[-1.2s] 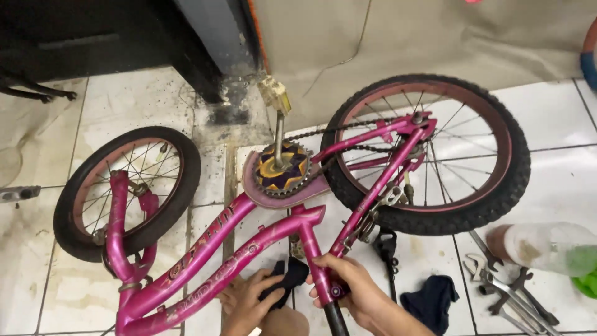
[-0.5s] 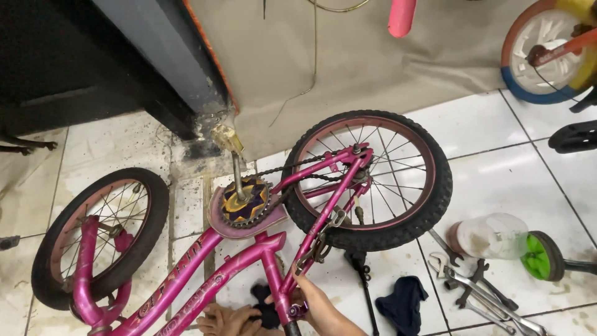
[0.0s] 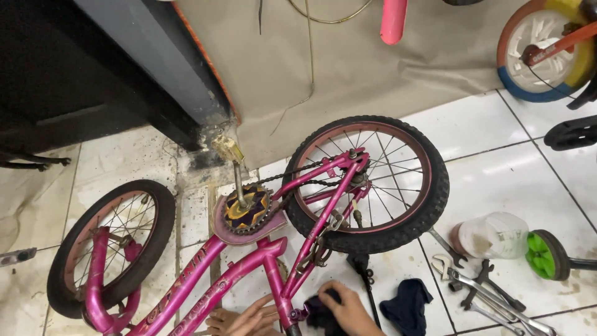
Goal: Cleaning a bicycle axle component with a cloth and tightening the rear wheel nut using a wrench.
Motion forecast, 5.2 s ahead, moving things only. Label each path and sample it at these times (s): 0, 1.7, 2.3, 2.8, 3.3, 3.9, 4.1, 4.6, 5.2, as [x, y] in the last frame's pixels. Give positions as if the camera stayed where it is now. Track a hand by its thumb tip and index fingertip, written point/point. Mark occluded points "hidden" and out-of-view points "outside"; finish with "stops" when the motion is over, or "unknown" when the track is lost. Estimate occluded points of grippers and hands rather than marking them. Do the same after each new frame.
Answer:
pink children's bicycle: [252, 233] [243, 249] [256, 243] [257, 240] [251, 247] [251, 244] [254, 242] [255, 239] [252, 246]
black cloth: [324, 313] [404, 292] stops
left hand: [261, 313]/[273, 297] [219, 331]/[209, 327] [229, 314]/[227, 307] [279, 331]/[284, 298] outside/[283, 297] outside/[256, 290] outside/[252, 289] outside/[254, 287] [238, 332]/[241, 302]
right hand: [321, 299]/[319, 296] [408, 206]/[402, 208] [429, 224]/[421, 225] [430, 219]/[423, 228] [423, 225]/[416, 232] [419, 228]/[415, 230] [419, 229]/[415, 232] [424, 244]/[416, 247] [433, 255]/[425, 257]

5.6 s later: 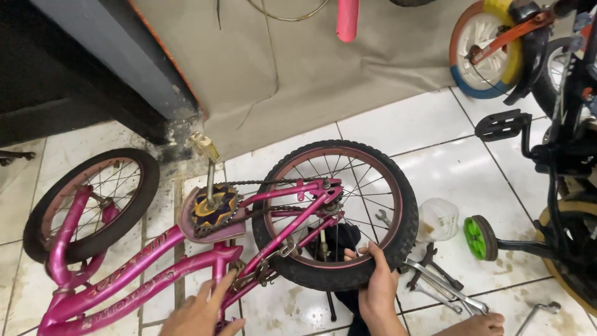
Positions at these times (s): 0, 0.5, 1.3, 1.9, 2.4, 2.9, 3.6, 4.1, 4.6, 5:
pink children's bicycle: [215, 233] [217, 235] [218, 228] [241, 220] [217, 225] [226, 235] [221, 242] [221, 242] [223, 243] [216, 244]
long steel ring wrench: [534, 317] [534, 317] [534, 317] [539, 310] [533, 294] [526, 276] [409, 215] [376, 196] [394, 194] [412, 235]
left hand: [242, 319]/[227, 265] [151, 281]/[166, 295] [314, 234]/[288, 203] [342, 269]/[344, 247] [362, 284]/[359, 244] [349, 301]/[354, 265] [366, 301]/[346, 258] [360, 303]/[350, 259] [354, 300]/[352, 265] [362, 296]/[353, 259]
right hand: [375, 246]/[366, 248] [370, 250]/[363, 250] [408, 234]/[389, 235] [509, 301]/[516, 311] unknown

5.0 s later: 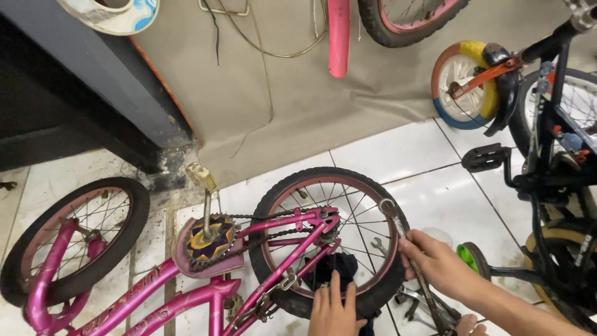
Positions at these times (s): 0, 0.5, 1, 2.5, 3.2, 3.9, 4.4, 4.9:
pink children's bicycle: [213, 267] [209, 262] [220, 256] [221, 253] [221, 251] [222, 251] [221, 259] [221, 259]
long steel ring wrench: [411, 258] [425, 263] [504, 298] [494, 307] stops
silver double-ended ring wrench: [443, 305] [443, 305] [443, 305] [433, 299] [441, 290] [430, 265] [384, 229] [350, 257]
left hand: [361, 321]/[352, 282] [352, 316]/[345, 279] [363, 311]/[330, 284] [369, 298]/[335, 276] [369, 295]/[333, 272] [370, 296]/[336, 275] [363, 273]/[360, 268] [324, 257]/[329, 263]
right hand: [403, 240]/[400, 258] [410, 270]/[410, 278] [454, 296]/[463, 300] [421, 300]/[423, 296] [433, 264]/[435, 268] [426, 235]/[425, 239] [410, 209]/[407, 192] [362, 263]/[379, 252]

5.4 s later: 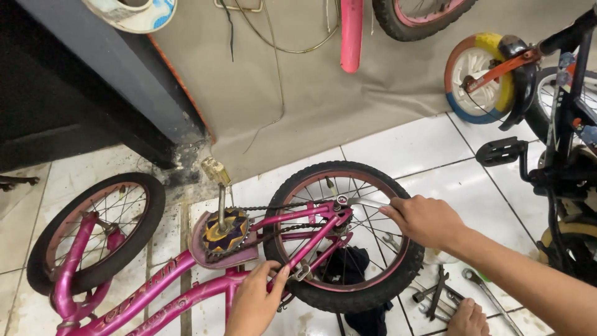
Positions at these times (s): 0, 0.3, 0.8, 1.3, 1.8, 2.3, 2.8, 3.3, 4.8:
silver double-ended ring wrench: [384, 206] [375, 204] [374, 203] [373, 208] [369, 216] [361, 233] [327, 246] [364, 233] [377, 207]
left hand: [285, 269]/[280, 271] [299, 270]/[282, 269] [296, 269]/[281, 270] [293, 271]/[283, 277] [295, 271]/[283, 277] [297, 269]/[282, 276] stops
right hand: [382, 208]/[398, 214] [371, 207]/[393, 215] [367, 204]/[387, 213] [366, 210]/[386, 221] [363, 218]/[384, 234] [349, 242]/[366, 253] [317, 247]/[316, 253] [357, 224]/[359, 240] [367, 200]/[382, 225]

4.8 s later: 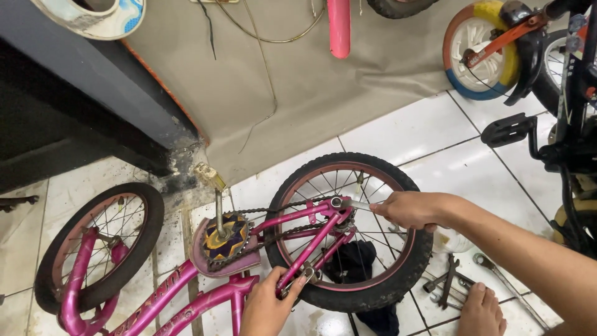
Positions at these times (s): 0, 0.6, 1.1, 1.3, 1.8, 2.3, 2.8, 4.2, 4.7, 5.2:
pink children's bicycle: [228, 266] [229, 267] [232, 269] [234, 267] [235, 274] stops
silver double-ended ring wrench: [382, 211] [379, 231] [360, 254] [346, 260] [336, 252] [388, 229] [382, 206] [380, 227] [334, 259] [311, 247]
left hand: [303, 279]/[290, 286] [300, 279]/[289, 285] [307, 280]/[295, 289] [307, 282]/[295, 289] [309, 286]/[296, 293] [310, 287]/[297, 296] [304, 287]/[294, 295] [307, 288]/[294, 296] [311, 287]/[294, 296] [302, 295]/[294, 293]
right hand: [371, 204]/[390, 230] [366, 218]/[381, 245] [347, 254]/[351, 263] [331, 265]/[335, 271] [338, 230]/[329, 246] [374, 226]/[394, 248] [364, 202]/[398, 216] [381, 224]/[361, 214] [326, 250]/[327, 262] [319, 224]/[308, 241]

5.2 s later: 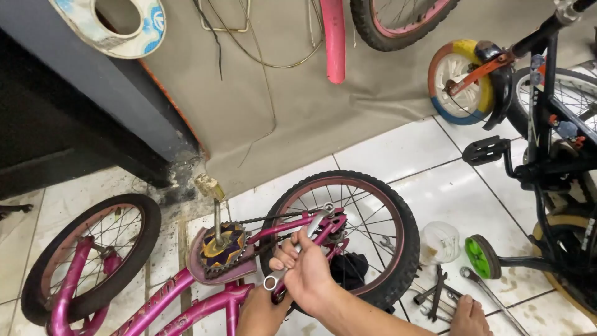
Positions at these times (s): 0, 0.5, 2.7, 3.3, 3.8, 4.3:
silver double-ended ring wrench: [299, 245] [355, 232] [361, 215] [357, 218] stops
left hand: [290, 294]/[283, 293] [297, 283]/[281, 287] unknown
right hand: [306, 225]/[297, 239] [351, 225]/[356, 244] [349, 208]/[369, 228] [344, 213]/[366, 235] [345, 214]/[371, 241] [347, 217]/[364, 224]

